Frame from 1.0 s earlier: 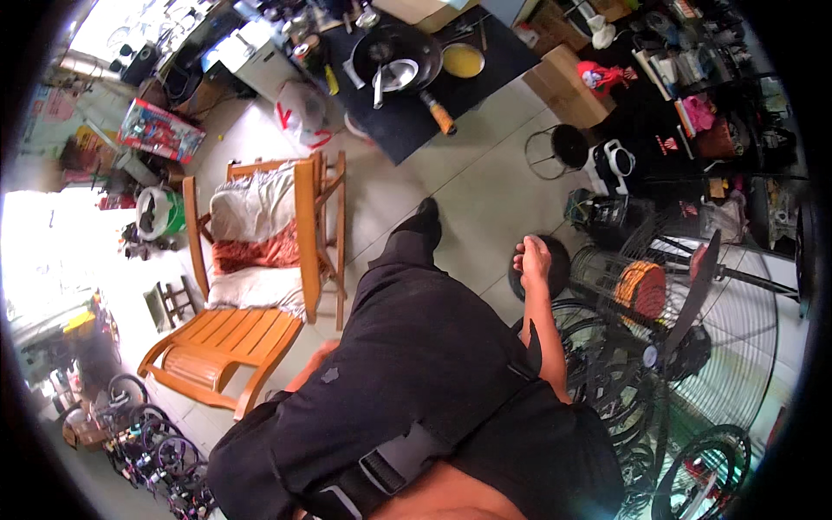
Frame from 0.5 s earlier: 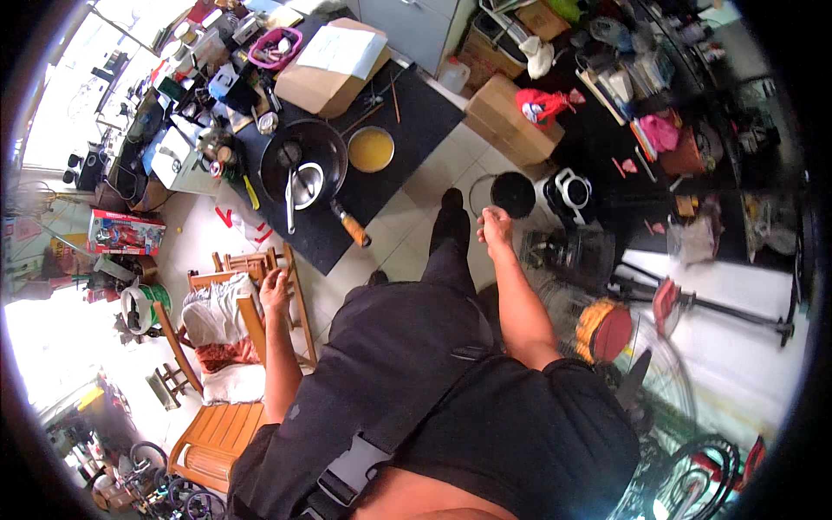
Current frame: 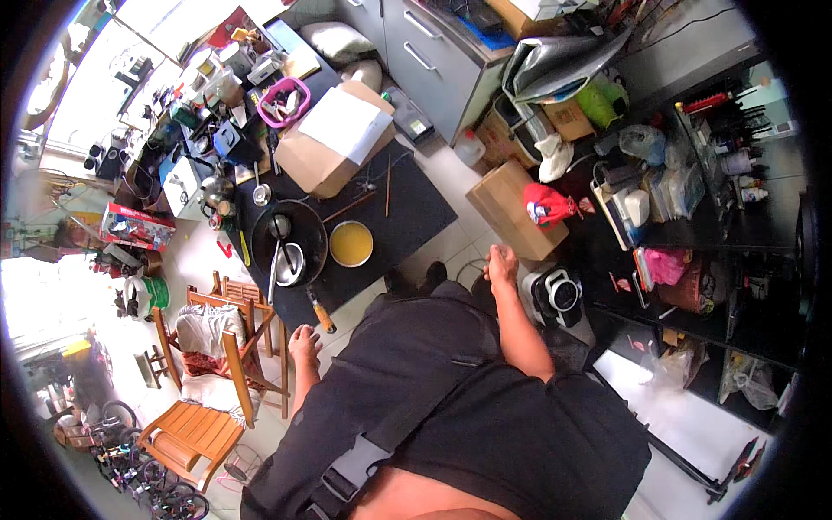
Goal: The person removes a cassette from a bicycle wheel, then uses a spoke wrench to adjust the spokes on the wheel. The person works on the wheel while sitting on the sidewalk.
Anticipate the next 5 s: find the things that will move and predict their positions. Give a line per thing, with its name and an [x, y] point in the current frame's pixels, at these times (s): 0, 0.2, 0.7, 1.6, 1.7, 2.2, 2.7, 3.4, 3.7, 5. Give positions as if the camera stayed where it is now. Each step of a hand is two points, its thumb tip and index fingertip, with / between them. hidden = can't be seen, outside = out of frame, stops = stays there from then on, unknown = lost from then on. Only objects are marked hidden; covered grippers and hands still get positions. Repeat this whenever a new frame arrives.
left hand: [306, 326]/[306, 325] [317, 274]/[319, 276] [350, 252]/[346, 256] [354, 174]/[351, 182] [351, 152]/[345, 161] [372, 90]/[366, 96] [370, 80]/[361, 88] [349, 81]/[346, 93] [333, 78]/[332, 89] [339, 53]/[329, 66]
right hand: [494, 246]/[493, 248] [520, 241]/[520, 245] [493, 90]/[493, 90] [446, 27]/[444, 22] [433, 24]/[431, 19] [382, 9]/[383, 7] [393, 15]/[384, 13] [388, 16]/[386, 16] [387, 16]/[386, 16] outside

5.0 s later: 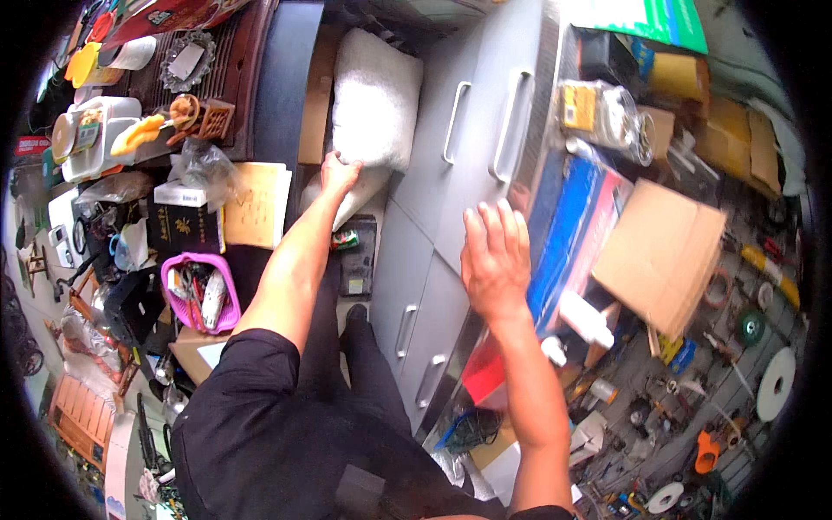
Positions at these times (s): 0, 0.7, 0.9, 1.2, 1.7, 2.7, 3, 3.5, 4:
white stuffed sack: [376, 100] [382, 144] [370, 203] [345, 209] stops
off-white cloth rag: hidden hidden hidden hidden [373, 128] [382, 125] [392, 133] [461, 383] [393, 432]
left hand: [360, 161]/[335, 153] [355, 206]/[363, 193] [346, 273]/[347, 264] [362, 266]/[351, 264] [389, 137]/[386, 137] [395, 135]/[393, 136] [401, 176]/[406, 168] [409, 410]/[424, 413] [373, 455]/[373, 434]
right hand: [475, 243]/[473, 214] [487, 250]/[485, 234] [486, 250]/[483, 234] [485, 250]/[483, 235] [494, 272]/[491, 261] [489, 273]/[486, 259] [484, 258]/[484, 245] [469, 246]/[473, 228] [415, 419]/[403, 407]

